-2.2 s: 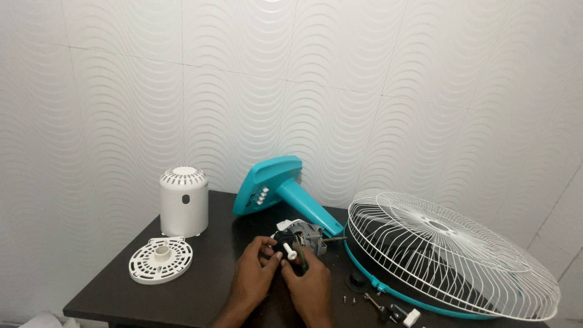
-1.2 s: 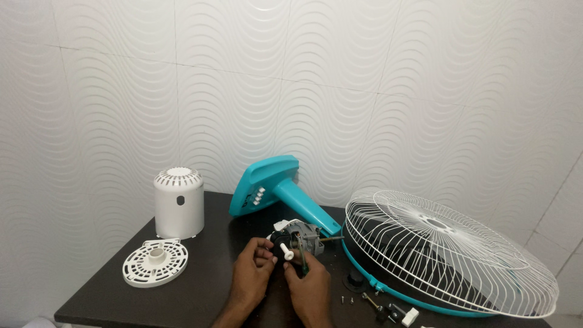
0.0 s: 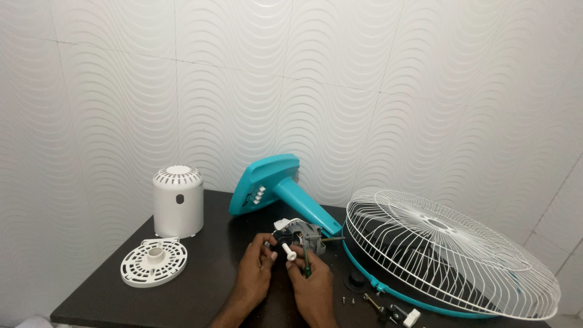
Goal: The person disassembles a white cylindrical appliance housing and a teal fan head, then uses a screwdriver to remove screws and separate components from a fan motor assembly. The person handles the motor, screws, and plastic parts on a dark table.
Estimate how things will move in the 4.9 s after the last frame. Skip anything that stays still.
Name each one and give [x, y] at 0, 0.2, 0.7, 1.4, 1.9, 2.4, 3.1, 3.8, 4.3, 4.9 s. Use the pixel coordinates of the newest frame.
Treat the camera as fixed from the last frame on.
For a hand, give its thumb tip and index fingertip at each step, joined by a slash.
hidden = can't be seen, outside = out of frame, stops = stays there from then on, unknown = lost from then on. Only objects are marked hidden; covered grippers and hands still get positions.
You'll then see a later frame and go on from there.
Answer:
black gearbox cover with white knob shaft: [284, 245] [283, 246] [284, 247] [284, 247] [282, 247] [285, 248] [289, 252] [292, 249] [292, 254] [300, 257]
green-handled screwdriver: [307, 262] [305, 263] [302, 261] [302, 259] [301, 258] [305, 257] [308, 258] [318, 256] [320, 258] [329, 257]
left hand: [273, 253]/[275, 244] [273, 254]/[273, 241] [275, 254]/[278, 240] [276, 249]/[277, 241] [275, 247]/[275, 241] [277, 247]/[277, 242] [281, 250]/[285, 241] [285, 259]/[284, 252] [287, 260]/[285, 256] [295, 267]/[293, 262]
right hand: [288, 262]/[290, 249] [288, 262]/[294, 244] [288, 263]/[295, 239] [290, 255]/[290, 245] [290, 254]/[291, 242] [294, 254]/[294, 244] [293, 252]/[294, 245] [307, 246]/[297, 249] [301, 248]/[299, 256] [313, 257]/[306, 257]

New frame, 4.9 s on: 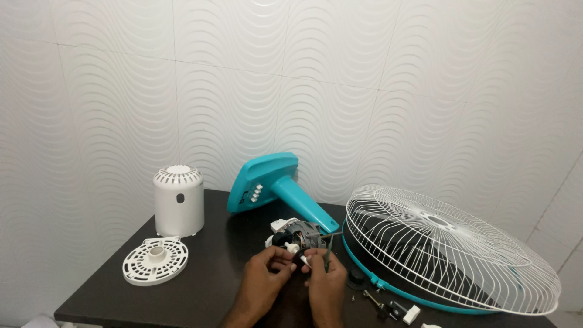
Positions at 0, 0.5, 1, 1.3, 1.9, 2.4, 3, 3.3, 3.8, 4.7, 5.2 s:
black gearbox cover with white knob shaft: [299, 255] [288, 259] [267, 263] [260, 264] [243, 269] [217, 280] stops
green-handled screwdriver: [328, 255] [320, 255] [311, 261] [307, 262] [285, 266] [258, 267] [255, 268] [267, 266] [293, 266] [296, 260] [322, 258]
left hand: [294, 265]/[292, 260] [285, 271]/[278, 243] [263, 269]/[263, 256] [253, 265]/[253, 257] [237, 272]/[238, 257] [215, 287]/[215, 266] [210, 292]/[206, 270] [207, 293]/[202, 266] [179, 271]/[189, 260] [258, 248]/[263, 231] [284, 247]/[281, 221]
right hand: [312, 255]/[305, 255] [305, 257]/[294, 257] [285, 261]/[284, 262] [280, 263]/[279, 260] [258, 272]/[258, 266] [231, 280]/[239, 273] [230, 287]/[239, 261] [245, 287]/[251, 258] [276, 272]/[272, 262] [280, 261]/[274, 257] [309, 255]/[311, 244]

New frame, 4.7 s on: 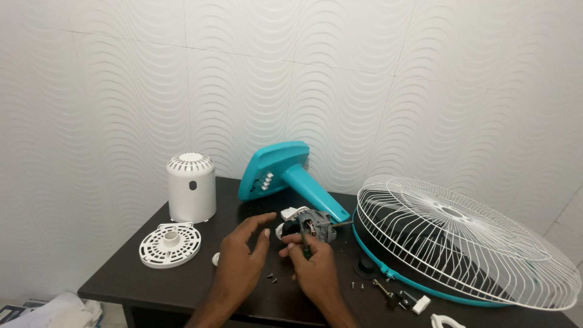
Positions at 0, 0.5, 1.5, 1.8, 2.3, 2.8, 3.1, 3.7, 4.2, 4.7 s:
green-handled screwdriver: [305, 244] [330, 243] stops
teal fan base with buttons: [283, 171] [282, 168] [273, 169] [273, 168] [271, 167] [272, 169] [271, 167] [269, 168] stops
left hand: [267, 231]/[272, 215] [293, 231]/[290, 206] [291, 246]/[286, 228] [299, 254]/[273, 233] [283, 257]/[281, 236] [282, 239]/[282, 248] [279, 238]/[281, 249] [284, 249]/[290, 249] [284, 251]/[289, 246] [282, 252]/[285, 244]
right hand: [289, 244]/[283, 240] [318, 240]/[320, 229] [318, 243]/[329, 222] [321, 241]/[330, 223] [322, 241]/[329, 221] [324, 244]/[329, 224] [324, 242]/[331, 225] [312, 228]/[327, 229] [301, 237]/[324, 229] [313, 242]/[326, 228]

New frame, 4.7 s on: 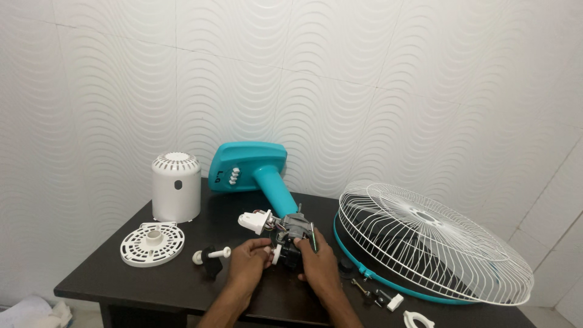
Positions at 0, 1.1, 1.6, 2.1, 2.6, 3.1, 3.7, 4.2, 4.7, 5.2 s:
grey metal fan motor: [295, 233] [291, 233] [295, 232] [288, 232] [291, 231] [287, 235] [285, 232] [284, 235] [286, 233] [288, 233]
green-handled screwdriver: [314, 240] [307, 238] [312, 239] [308, 240] [311, 231] [307, 234] [305, 234] [304, 235] [312, 233] [308, 227]
left hand: [268, 250]/[271, 242] [273, 246]/[278, 251] [271, 244]/[270, 238] [258, 238]/[259, 237] [273, 251]/[263, 231] [256, 241]/[248, 224] [257, 246]/[241, 235] [259, 251]/[247, 236] [283, 236]/[282, 226] [284, 228]/[282, 227]
right hand: [299, 240]/[311, 228] [291, 239]/[306, 228] [291, 235]/[311, 236] [292, 243]/[306, 236] [290, 243]/[308, 219] [287, 246]/[304, 221] [284, 245]/[300, 226] [288, 249]/[301, 225] [301, 236]/[303, 235] [302, 228]/[302, 225]

